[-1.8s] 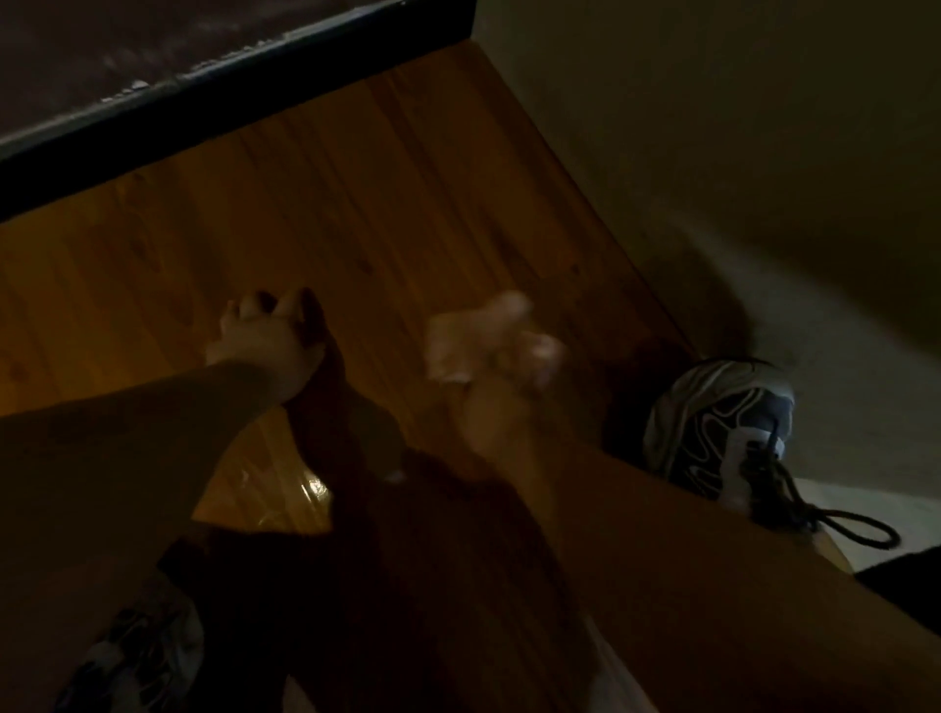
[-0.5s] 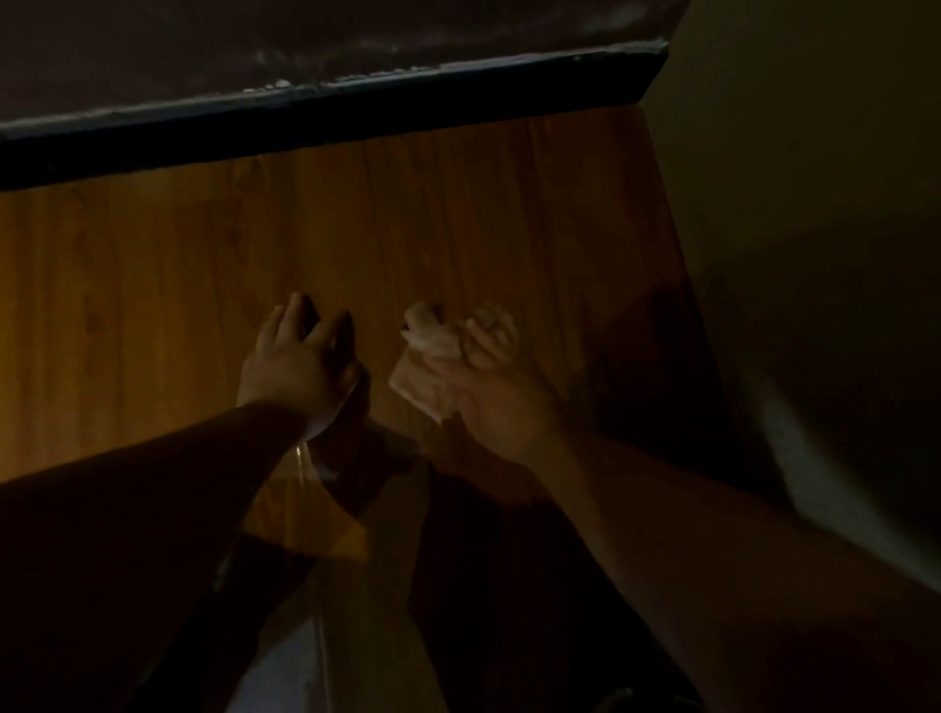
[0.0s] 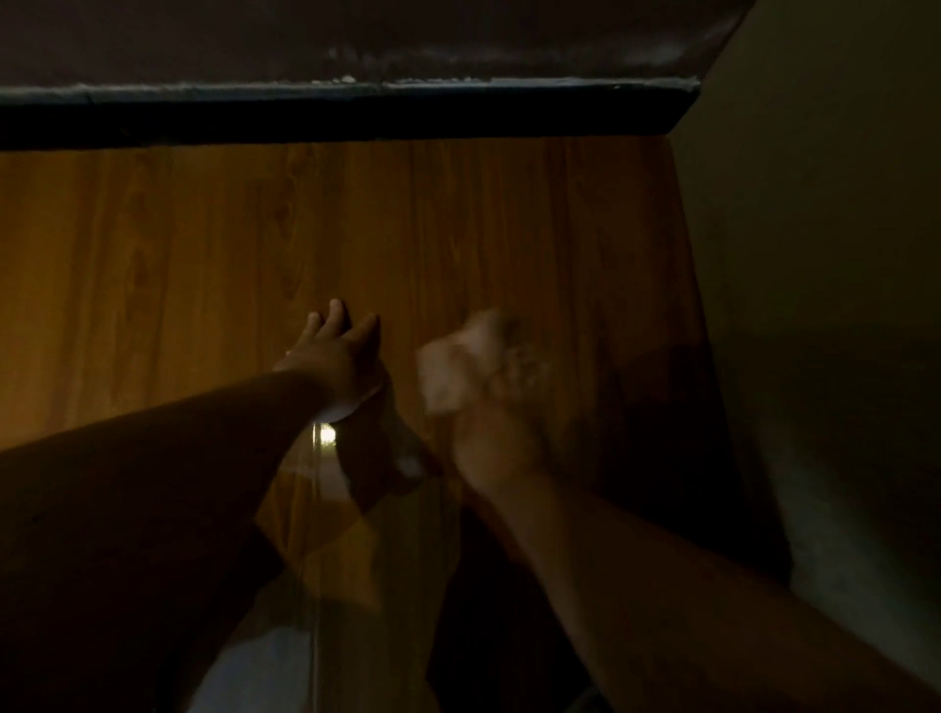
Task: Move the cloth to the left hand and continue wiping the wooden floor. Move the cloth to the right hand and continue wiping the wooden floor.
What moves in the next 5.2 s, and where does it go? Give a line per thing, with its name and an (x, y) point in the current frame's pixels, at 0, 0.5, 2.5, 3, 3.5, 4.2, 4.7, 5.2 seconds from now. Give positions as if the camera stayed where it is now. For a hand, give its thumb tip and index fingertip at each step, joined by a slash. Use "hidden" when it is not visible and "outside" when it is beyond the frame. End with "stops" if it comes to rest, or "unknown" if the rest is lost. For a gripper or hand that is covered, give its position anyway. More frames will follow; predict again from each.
crumpled beige cloth: (476, 365) (601, 379) (592, 169) (463, 191) (450, 207) (281, 222) (158, 232) (289, 307)
left hand: (382, 367)/(370, 307) (374, 398)/(372, 330) (363, 287)/(399, 169) (371, 271)/(379, 172) (492, 255)/(499, 213) unknown
right hand: (445, 405)/(453, 354) (559, 401)/(573, 367) (567, 179)/(579, 160) (430, 212)/(420, 182) (596, 224)/(625, 191) unknown

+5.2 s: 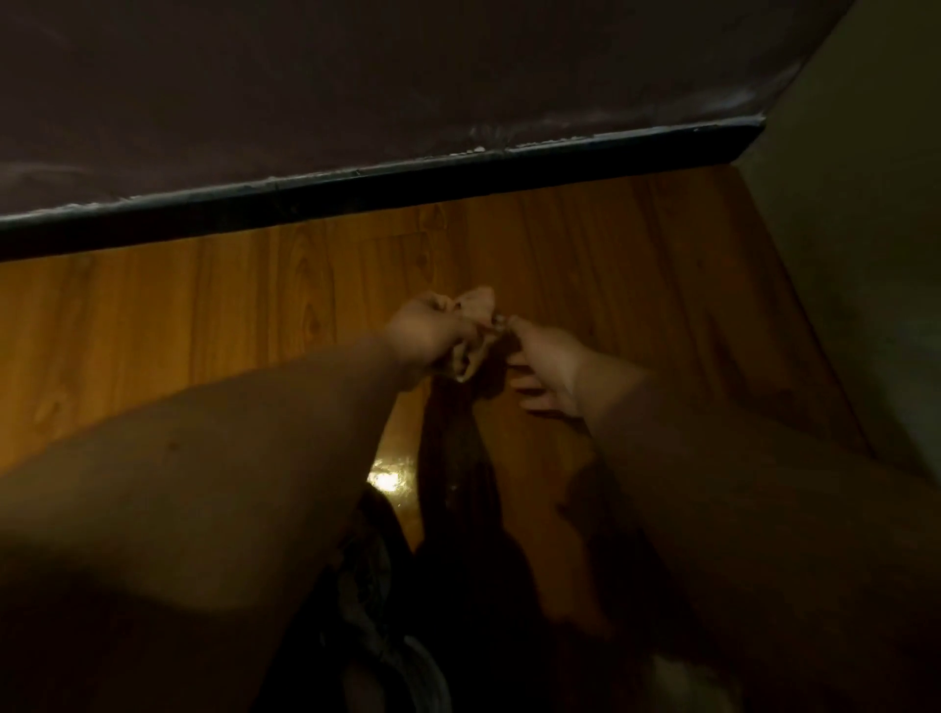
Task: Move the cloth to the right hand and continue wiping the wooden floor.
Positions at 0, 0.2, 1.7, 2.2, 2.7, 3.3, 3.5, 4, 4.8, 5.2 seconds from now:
crumpled beige cloth: (469, 329) (436, 285) hidden hidden (324, 235) (316, 242) (291, 240) (178, 265) (234, 278) (236, 432)
left hand: (476, 343)/(467, 324) (454, 276)/(454, 267) unknown
right hand: (501, 315)/(494, 336) (458, 248)/(441, 276) unknown

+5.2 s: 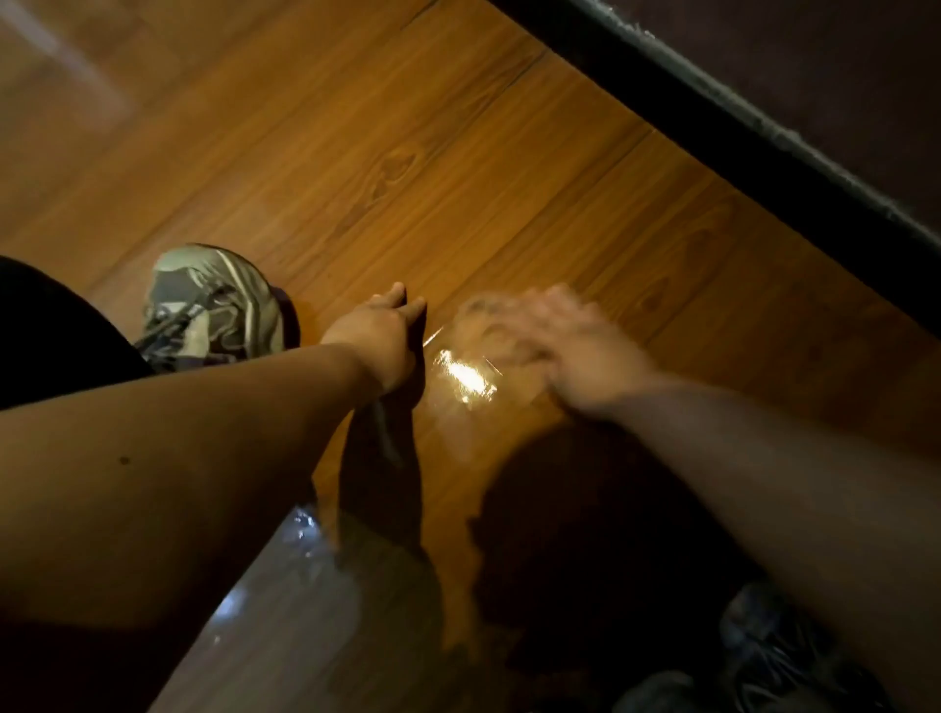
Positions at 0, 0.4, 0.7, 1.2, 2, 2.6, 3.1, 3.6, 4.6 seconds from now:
crumpled beige cloth: (507, 326) (528, 325) (401, 418) (443, 355) (360, 255) (336, 204) (325, 227) (375, 163) (508, 67)
left hand: (404, 346)/(421, 288) (379, 392)/(367, 342) (351, 347)/(351, 343) (308, 279)/(309, 271) (293, 285)/(232, 217) (305, 299)/(247, 218) (301, 290)/(249, 206) (289, 299)/(248, 207) (238, 241)/(194, 174)
right hand: (545, 367)/(506, 300) (532, 366)/(531, 308) (421, 443)/(355, 397) (463, 405)/(430, 339) (379, 265)/(339, 238) (369, 200)/(329, 192) (355, 238)/(330, 228) (378, 202)/(380, 202) (512, 105)/(516, 74)

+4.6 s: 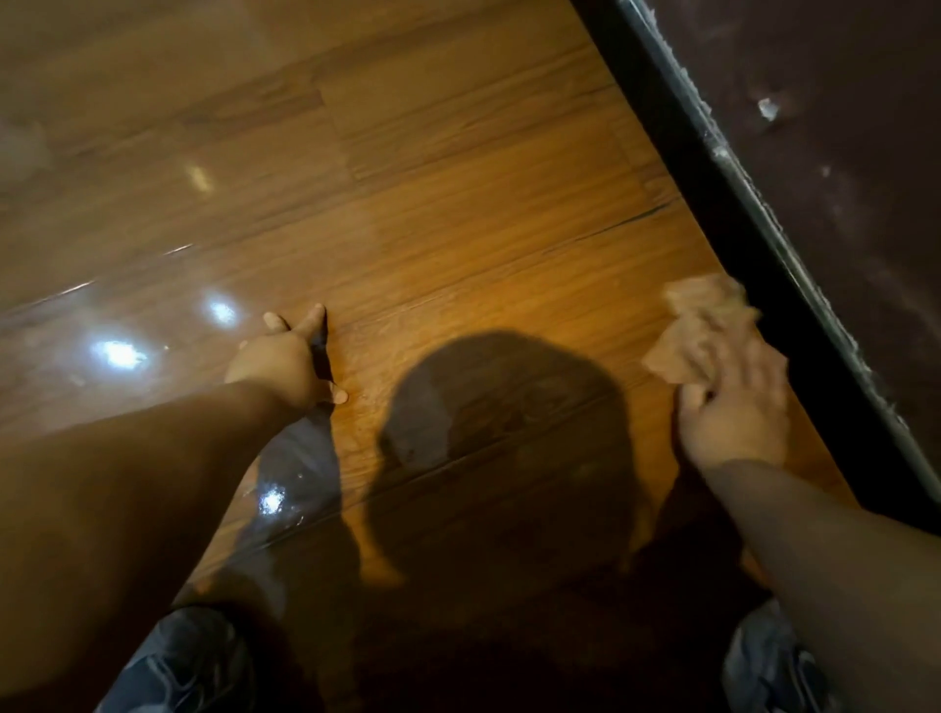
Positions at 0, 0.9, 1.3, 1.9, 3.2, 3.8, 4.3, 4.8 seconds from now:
crumpled beige cloth: (706, 335) (528, 330) (537, 256) (552, 196) (566, 97) (540, 113) (316, 261) (309, 373)
left hand: (337, 400)/(316, 300) (330, 393)/(319, 312) (346, 328)/(338, 230) (374, 316)/(368, 207) (368, 300)/(362, 193) (273, 280)/(230, 182) (267, 284)/(226, 194) (252, 347)/(236, 276)
right hand: (694, 383)/(709, 339) (498, 361)/(507, 343) (545, 279)/(547, 256) (566, 216)/(572, 185) (567, 144)/(582, 69) (534, 137)/(553, 87) (340, 270)/(308, 237) (327, 387)/(326, 375)

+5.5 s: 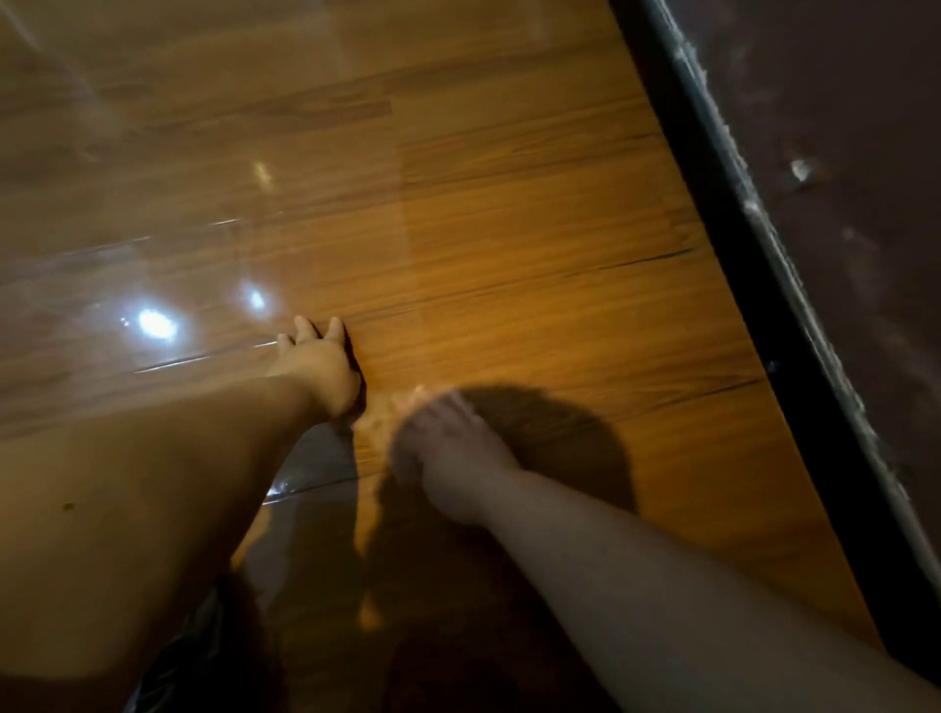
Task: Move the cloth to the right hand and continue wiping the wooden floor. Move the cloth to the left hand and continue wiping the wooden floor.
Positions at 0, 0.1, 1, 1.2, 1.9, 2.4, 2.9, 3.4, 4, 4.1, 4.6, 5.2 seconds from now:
crumpled beige cloth: (404, 429) (432, 429) (671, 235) (660, 193) (411, 346) (302, 392) (278, 392) (268, 376) (309, 289) (219, 337) (347, 238) (334, 192)
left hand: (352, 373)/(332, 316) (346, 370)/(330, 312) (458, 315)/(426, 241) (465, 307)/(435, 233) (344, 388)/(357, 345) (285, 385)/(288, 380) (247, 376)/(244, 362) (151, 404)/(166, 369) (109, 302)/(114, 226) (112, 302)/(121, 215) (89, 272)/(79, 200) (104, 254)/(99, 181)
right hand: (412, 457)/(392, 421) (454, 456)/(419, 411) (665, 275)/(683, 227) (645, 234)/(677, 177) (416, 365)/(416, 330) (336, 389)/(344, 336) (346, 391)/(337, 331) (240, 423)/(282, 369) (298, 323)/(325, 283) (200, 362)/(215, 329) (344, 255)/(364, 238) (337, 210)/(347, 187)

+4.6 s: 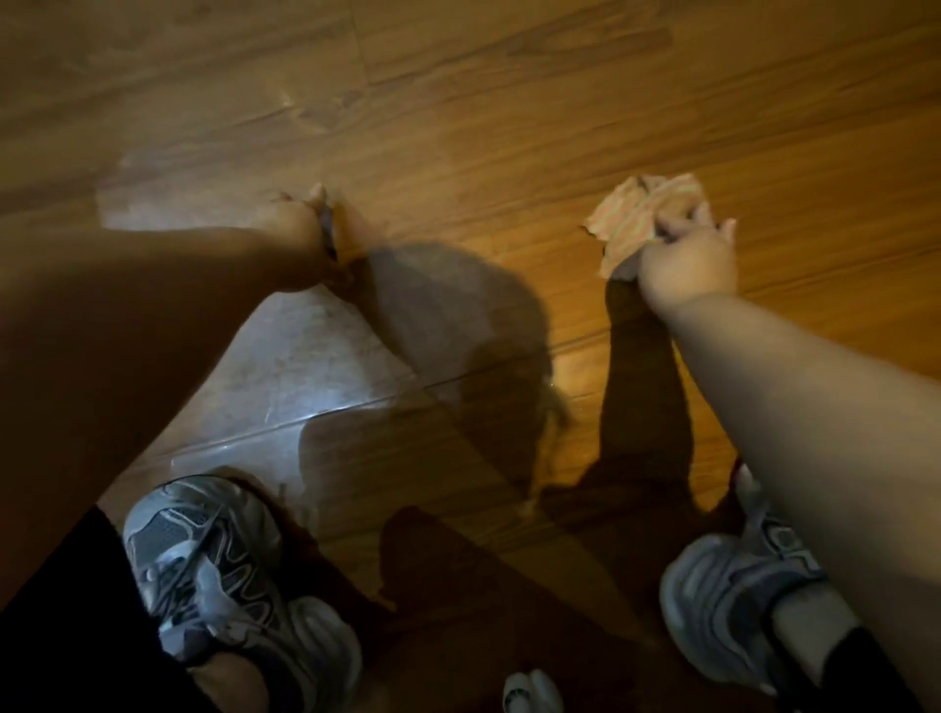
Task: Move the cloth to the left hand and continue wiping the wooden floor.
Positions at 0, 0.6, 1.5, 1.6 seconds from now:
crumpled beige cloth: (643, 221) (606, 159) (412, 152) (380, 181)
left hand: (347, 273)/(315, 185) (345, 248)/(319, 157) (319, 209)/(283, 110) (320, 211)/(286, 117)
right hand: (651, 244)/(654, 217) (619, 183)/(616, 150) (401, 179)/(373, 146) (389, 215)/(348, 189)

